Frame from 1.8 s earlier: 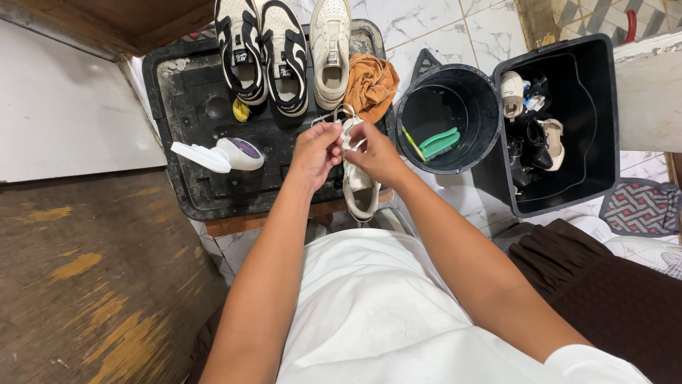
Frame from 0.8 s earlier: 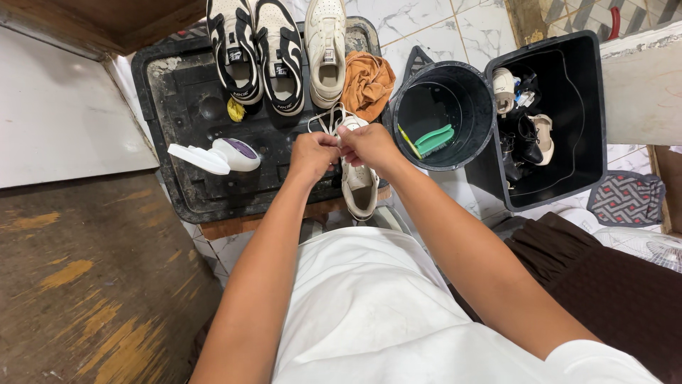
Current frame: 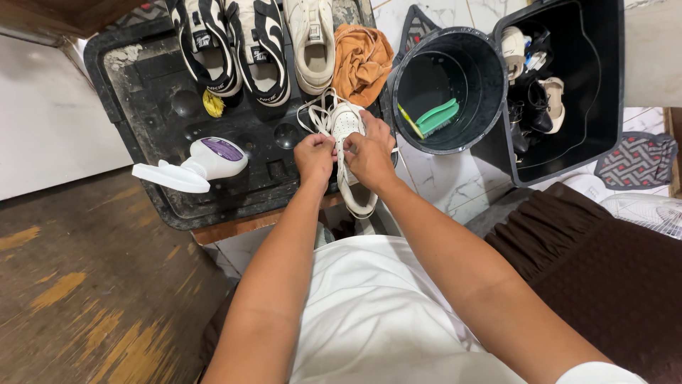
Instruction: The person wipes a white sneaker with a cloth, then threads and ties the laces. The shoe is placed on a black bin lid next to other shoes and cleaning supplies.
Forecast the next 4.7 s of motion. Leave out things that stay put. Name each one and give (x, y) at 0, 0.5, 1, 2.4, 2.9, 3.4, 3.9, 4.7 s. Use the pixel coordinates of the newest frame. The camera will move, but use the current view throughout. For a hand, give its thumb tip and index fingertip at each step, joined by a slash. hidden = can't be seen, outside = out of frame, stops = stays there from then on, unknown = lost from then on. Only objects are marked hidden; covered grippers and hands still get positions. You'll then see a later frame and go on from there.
white shoelace: (335, 145) (338, 139) (339, 141) (348, 171) (367, 183) (362, 182) (352, 161) (336, 175)
left hand: (333, 137)/(333, 139) (335, 132)/(334, 135) (336, 138)/(334, 138) (325, 158)/(324, 150) (364, 194)/(366, 185) (347, 205)/(347, 192) (344, 188)/(343, 175) (328, 168)/(334, 154)
right hand: (346, 158)/(348, 151) (343, 155)/(346, 148) (344, 156)/(347, 146) (362, 217)/(365, 220) (378, 174)/(373, 175) (386, 158)/(380, 152) (375, 180)/(371, 150) (348, 194)/(346, 181)

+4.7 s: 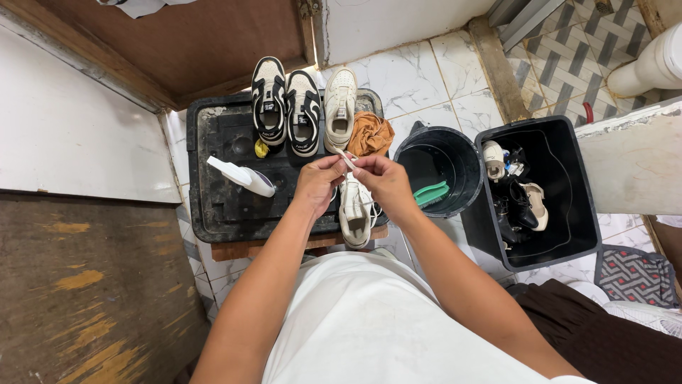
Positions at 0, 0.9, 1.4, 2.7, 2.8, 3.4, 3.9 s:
white sneaker: (356, 208) (356, 208) (356, 208) (361, 221) (361, 223) (364, 231) (360, 196)
white shoelace: (348, 163) (354, 171) (355, 172) (365, 164) (367, 164) (375, 163) (358, 194)
left hand: (344, 161)/(349, 155) (347, 165)/(350, 161) (351, 173)/(353, 170) (379, 162)/(378, 168) (380, 159)/(378, 159) (370, 137)/(375, 140) (354, 197)/(352, 196)
right hand: (355, 171)/(355, 166) (359, 175)/(363, 177) (357, 174)/(359, 167) (338, 177)/(344, 161) (343, 179)/(348, 165) (352, 189)/(355, 167) (363, 196)/(357, 183)

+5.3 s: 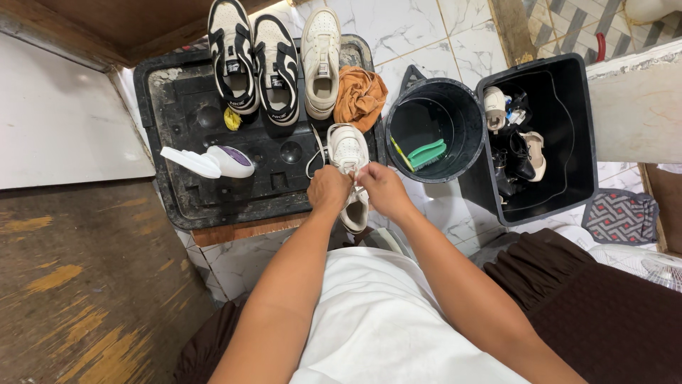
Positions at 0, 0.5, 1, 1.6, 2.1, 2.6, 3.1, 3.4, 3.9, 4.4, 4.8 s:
white sneaker: (350, 171) (355, 168) (352, 171) (358, 170) (361, 170) (365, 165) (362, 168) (356, 165) stops
white shoelace: (353, 173) (356, 170) (362, 179) (367, 179) (361, 182) (352, 166) (364, 169) (369, 183) (366, 175) (361, 186) (362, 178)
left hand: (354, 174)/(337, 181) (359, 169)/(332, 157) (362, 168)/(326, 159) (364, 173)/(337, 164) (358, 142)/(350, 141) (344, 147)/(346, 131) (364, 181)/(339, 171) (362, 170)/(339, 174) (348, 168)/(336, 166) (356, 165)/(360, 172) (355, 165)/(359, 174)
right hand: (358, 175)/(359, 182) (361, 173)/(359, 178) (368, 179)/(364, 184) (373, 182)/(368, 189) (364, 183)/(361, 188) (359, 186)/(359, 189) (365, 174)/(362, 181) (373, 196)/(369, 202) (373, 188)/(370, 193) (357, 206)/(357, 205) (360, 151)/(361, 148)

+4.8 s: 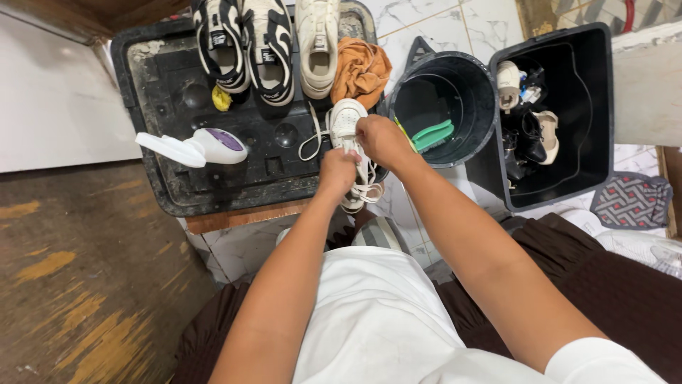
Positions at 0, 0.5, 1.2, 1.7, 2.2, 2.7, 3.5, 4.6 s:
white sneaker: (350, 151) (353, 151) (352, 152) (351, 152) (352, 151) (352, 157) (349, 159) (340, 164)
white shoelace: (360, 165) (358, 169) (361, 161) (358, 153) (361, 153) (360, 156) (349, 166) (345, 177)
left hand: (353, 151)/(358, 161) (352, 156)/(353, 165) (351, 157)/(358, 166) (353, 157)/(358, 167) (352, 160)/(357, 171) (350, 161)/(351, 174) (330, 174)/(331, 162) (334, 174)/(310, 136)
right hand: (359, 136)/(360, 134) (360, 135)/(365, 140) (362, 142)/(360, 134) (358, 140)/(360, 137) (354, 129)/(355, 131) (355, 125)/(354, 129) (353, 153)/(350, 166) (345, 164)/(346, 177)

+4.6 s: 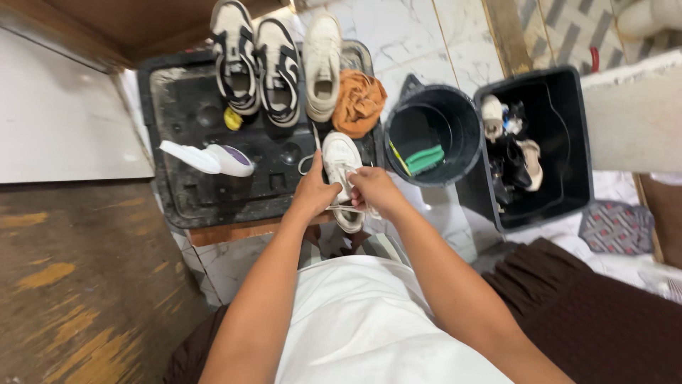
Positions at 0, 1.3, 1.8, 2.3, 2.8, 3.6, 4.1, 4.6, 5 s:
white sneaker: (343, 179) (351, 240) (330, 201) (344, 183) (349, 181) (354, 173) (354, 173) (354, 177) (345, 178)
white shoelace: (350, 187) (410, 358) (372, 295) (398, 262) (358, 190) (361, 208) (386, 211) (403, 178) (393, 171)
left hand: (339, 184)/(317, 150) (442, 316)/(516, 359) (323, 209)/(338, 190) (355, 192)/(358, 190) (341, 195)/(332, 184) (339, 176)/(345, 184) (351, 186)/(352, 187) (356, 177)/(351, 178) (338, 165)/(340, 156)
right hand: (349, 175)/(350, 186) (357, 257)/(350, 237) (394, 310)/(376, 301) (405, 270)/(386, 253) (367, 179)/(360, 160) (363, 223)/(351, 220) (395, 215)/(402, 227) (437, 183)/(447, 198) (444, 170)/(446, 182)

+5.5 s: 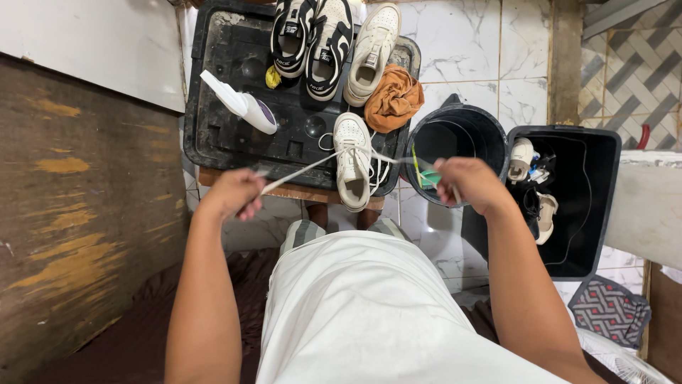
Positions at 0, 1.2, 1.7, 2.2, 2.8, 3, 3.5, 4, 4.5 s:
white sneaker: (353, 161) (353, 161) (343, 158) (340, 155) (340, 148) stops
white shoelace: (356, 150) (379, 149) (371, 142) (368, 121) (356, 131) (382, 129) (360, 126) (338, 137) (344, 133)
left hand: (261, 186)/(262, 188) (328, 148)/(325, 151) (342, 174)/(325, 164) (331, 165)/(324, 152) (333, 139)/(326, 130) (333, 139)/(326, 129) (333, 136)/(326, 128) (333, 139)/(328, 141) (311, 138)/(310, 152)
right hand: (436, 164)/(439, 181) (447, 164)/(457, 174) (403, 136)/(398, 143) (388, 112)/(392, 118) (368, 136)/(368, 125) (393, 105)/(400, 104) (372, 109)/(381, 111) (344, 135)/(347, 132) (379, 119)/(379, 118)

